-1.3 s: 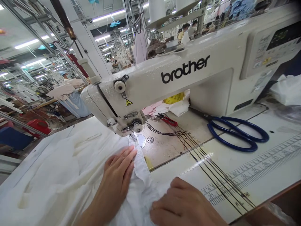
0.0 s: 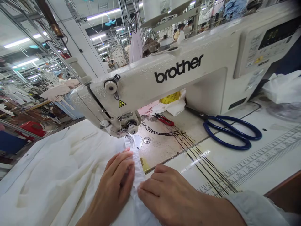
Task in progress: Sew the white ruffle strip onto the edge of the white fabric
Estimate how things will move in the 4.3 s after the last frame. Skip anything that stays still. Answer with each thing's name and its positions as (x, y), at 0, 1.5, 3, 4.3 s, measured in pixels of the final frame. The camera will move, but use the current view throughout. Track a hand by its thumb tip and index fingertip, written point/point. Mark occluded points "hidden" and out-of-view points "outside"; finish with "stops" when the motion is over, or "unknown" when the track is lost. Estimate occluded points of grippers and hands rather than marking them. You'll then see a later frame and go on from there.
white fabric: (63, 176) (56, 171) (65, 157) (60, 161)
white ruffle strip: (138, 176) (135, 176) (134, 163) (132, 167)
left hand: (131, 169)/(136, 166) (126, 156)/(133, 153) stops
right hand: (145, 193)/(148, 199) (140, 172)/(142, 177) (140, 173)/(135, 178) (143, 172)/(133, 175)

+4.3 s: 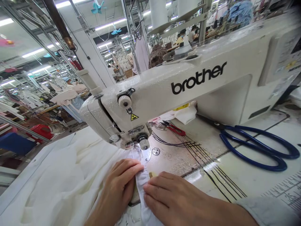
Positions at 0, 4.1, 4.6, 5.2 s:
white fabric: (66, 179) outside hidden hidden
white ruffle strip: (142, 185) outside outside outside
left hand: (134, 172)/(144, 168) outside/(108, 210) outside outside/(132, 225)

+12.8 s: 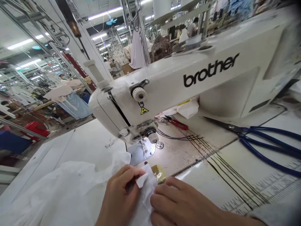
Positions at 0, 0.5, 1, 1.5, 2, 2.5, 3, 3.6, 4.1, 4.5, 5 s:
white fabric: (71, 195) (78, 189) (74, 190) (79, 185) (79, 190) (79, 185) (81, 180) (80, 182) (78, 187) (72, 190) (76, 188)
white ruffle strip: (148, 188) (149, 183) (146, 179) (148, 176) (149, 177) (145, 171) (144, 160) (145, 158) (148, 164) (146, 163) (148, 167)
left hand: (141, 178)/(145, 176) (142, 164)/(133, 177) (142, 158)/(132, 170) (145, 161)/(142, 165) (145, 158)/(142, 163) (140, 154)/(138, 157) (137, 145)/(133, 154) (134, 145)/(134, 152) (142, 161)/(147, 157) (141, 158)/(145, 155) (140, 157)/(145, 154)
right hand: (155, 211)/(162, 222) (157, 202)/(162, 212) (154, 200)/(160, 208) (163, 197)/(161, 206) (164, 193)/(165, 207) (159, 188)/(150, 187) (157, 177)/(147, 171) (158, 178)/(148, 171) (157, 180)/(148, 172) (157, 180)/(148, 172) (162, 185)/(152, 186)

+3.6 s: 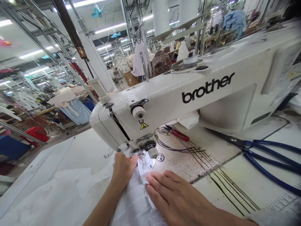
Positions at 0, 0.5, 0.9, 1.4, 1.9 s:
white fabric: (75, 198) (73, 204) (68, 206) (72, 204) (64, 213)
white ruffle strip: (144, 171) (148, 178) (146, 177) (148, 182) (149, 189)
left hand: (134, 155)/(133, 162) (141, 175)/(147, 170) (140, 171)/(145, 167) (140, 170)/(145, 166) (138, 162)/(142, 159)
right hand: (158, 196)/(148, 186) (157, 198)/(147, 187) (157, 199)/(148, 188) (162, 205)/(152, 204) (162, 205)/(150, 193)

